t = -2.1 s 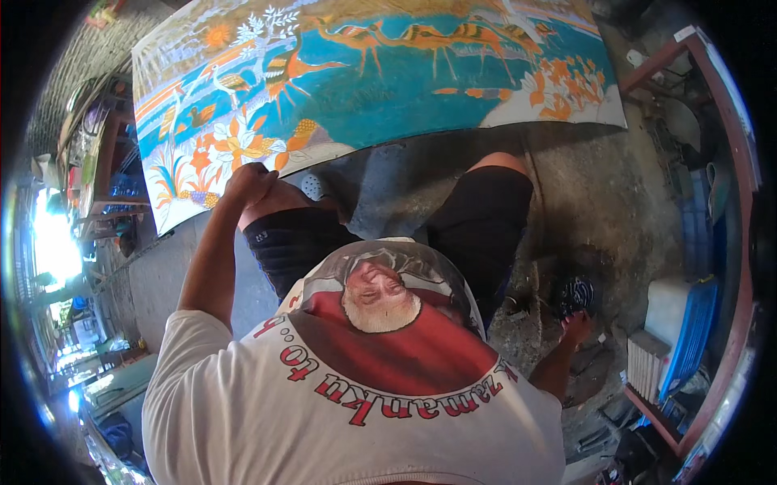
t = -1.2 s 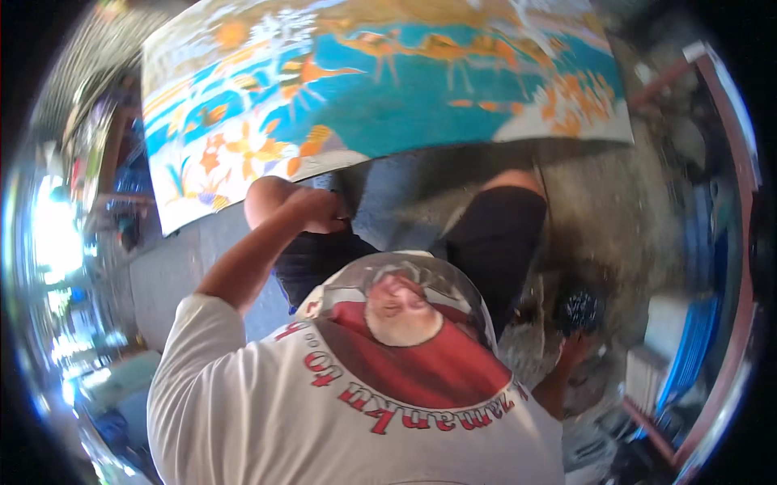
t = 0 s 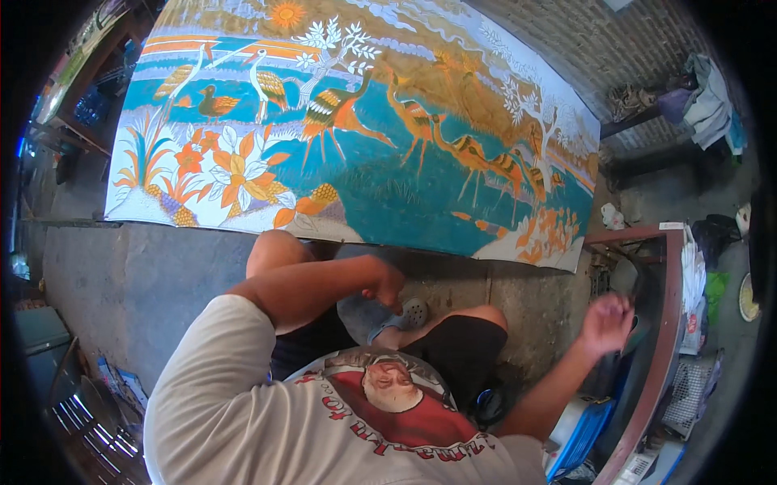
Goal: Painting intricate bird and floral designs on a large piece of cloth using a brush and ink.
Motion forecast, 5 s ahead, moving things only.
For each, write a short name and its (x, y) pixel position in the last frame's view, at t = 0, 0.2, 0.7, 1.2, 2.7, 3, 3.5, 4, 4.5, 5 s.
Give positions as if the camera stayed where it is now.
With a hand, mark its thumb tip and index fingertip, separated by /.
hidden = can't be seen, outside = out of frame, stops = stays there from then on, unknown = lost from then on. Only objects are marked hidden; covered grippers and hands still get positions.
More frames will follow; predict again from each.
dark-handled paintbrush: (626, 325) (573, 142) (424, 73) (428, 76) (411, 84) (416, 81) (410, 86) (410, 87) (417, 83) (415, 83)
left hand: (400, 316)/(374, 300) (409, 308)/(386, 295) (408, 312)/(392, 300) (408, 317)/(396, 307) stops
right hand: (631, 313)/(626, 309) (588, 163)/(579, 157) (444, 79)/(438, 77) (439, 76)/(435, 75) (417, 88)/(416, 81) (422, 85)/(421, 79) (417, 90)/(416, 84) (418, 92)/(417, 86) (424, 87)/(422, 81) (422, 86)/(420, 80)

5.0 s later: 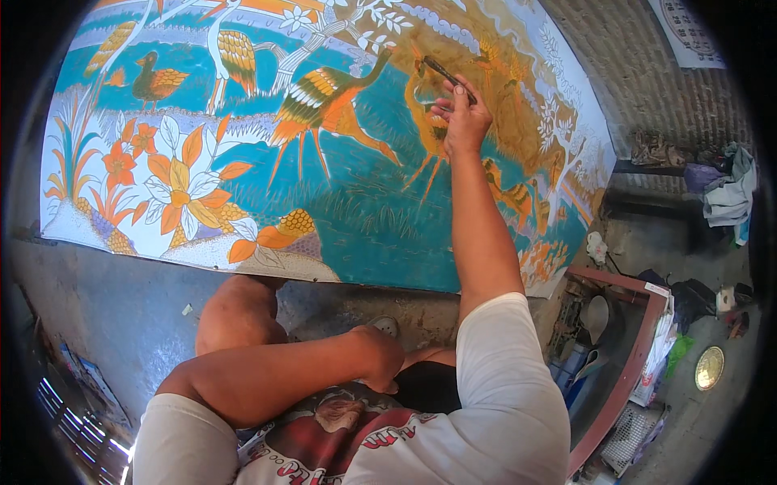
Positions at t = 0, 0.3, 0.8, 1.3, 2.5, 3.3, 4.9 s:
dark-handled paintbrush: (449, 79) (447, 79) (444, 84) (446, 86) (443, 92) (496, 253) (476, 436)
left hand: (392, 393)/(379, 373) (391, 392)/(377, 375) (392, 392)/(382, 372) (392, 392)/(385, 371) (391, 392)/(382, 374) (386, 367)/(362, 351) (297, 323)/(285, 302)
right hand: (458, 87)/(456, 76) (456, 88)/(455, 77) (455, 95)/(454, 83) (457, 98)/(457, 87) (453, 101)/(452, 91) (519, 270)/(507, 260) (475, 442)/(475, 438)

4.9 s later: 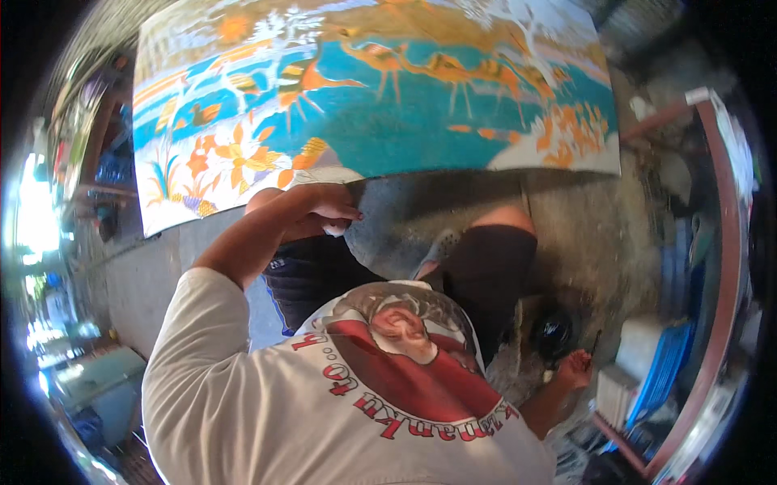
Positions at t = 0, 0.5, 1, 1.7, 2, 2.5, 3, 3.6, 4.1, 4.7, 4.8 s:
dark-handled paintbrush: (592, 349) (528, 66) (376, 33) (377, 36) (377, 39) (377, 38) (378, 37) (377, 40) (378, 45) (374, 39) (374, 40)
left hand: (349, 224)/(341, 217) (402, 210)/(374, 211) (403, 207)/(380, 210) stops
right hand: (594, 358)/(592, 350) (561, 82)/(545, 70) (387, 30)/(384, 31) (383, 33)/(382, 33) (384, 35)/(382, 35) (384, 34)/(382, 34) (384, 33)/(382, 33) (383, 39)/(380, 38) (384, 43)/(382, 42) (380, 36)/(378, 36) (381, 37)/(378, 36)

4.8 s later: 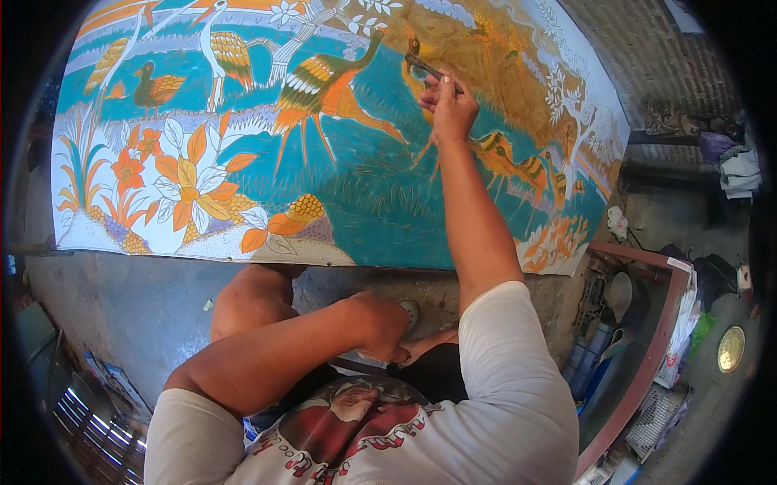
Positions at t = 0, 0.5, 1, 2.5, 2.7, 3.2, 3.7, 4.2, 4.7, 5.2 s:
dark-handled paintbrush: (433, 73) (427, 81) (465, 141) hidden (522, 426) (540, 156) (438, 74) (436, 80) (435, 80) (430, 83)
left hand: (401, 360)/(375, 340) (402, 359)/(374, 343) (406, 344)/(374, 329) (236, 302)/(233, 274) (252, 346)/(243, 305) (270, 347)/(261, 315) (263, 351)/(255, 316) (266, 350)/(257, 315) stops
right hand: (447, 77)/(440, 70) (442, 85)/(434, 79) (486, 149)/(477, 141) (499, 444)/(501, 441) (528, 428)/(526, 425) (573, 187)/(558, 167) (456, 78)/(445, 74) (454, 82)/(445, 77) (450, 81)/(441, 75) (446, 85)/(437, 79)

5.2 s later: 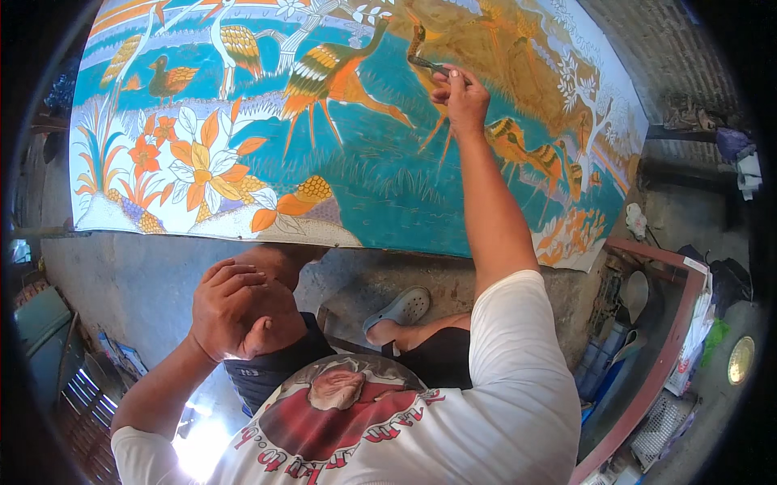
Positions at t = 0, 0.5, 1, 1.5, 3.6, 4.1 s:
dark-handled paintbrush: (437, 69) (439, 74) (442, 80) (445, 88) hidden (590, 284)
left hand: (269, 324)/(263, 291) (273, 324)/(265, 291) (272, 325)/(266, 289) (271, 324)/(264, 290) (269, 285)/(262, 265) (280, 309)/(269, 283)
right hand: (453, 71)/(444, 65) (454, 75)/(447, 70) (458, 82)/(449, 77) (460, 90)/(451, 85) (493, 424)/(493, 419) (597, 313)/(595, 296)

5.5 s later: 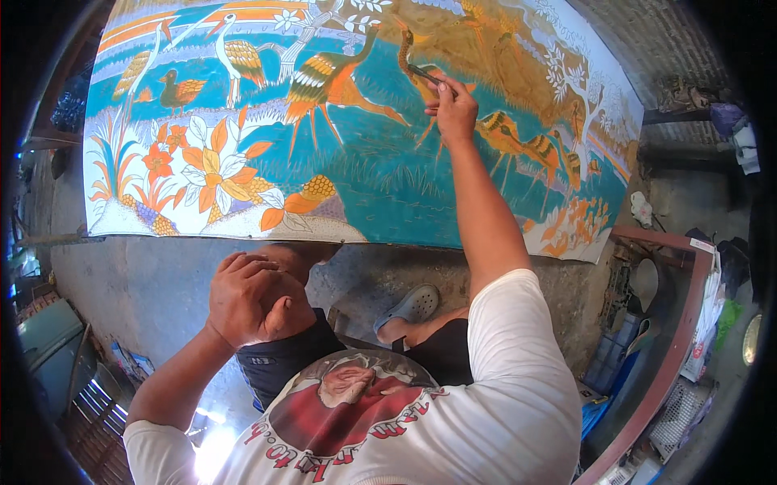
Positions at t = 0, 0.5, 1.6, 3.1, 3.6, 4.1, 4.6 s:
dark-handled paintbrush: (431, 79) (434, 79) (439, 83) (445, 90) (439, 83) (430, 78) (449, 100)
right hand: (442, 83)/(436, 75) (445, 86)/(438, 77) (450, 87)/(445, 80) (455, 93)/(450, 87) (447, 86)/(441, 82) (437, 77)/(432, 72) (467, 107)/(460, 100)

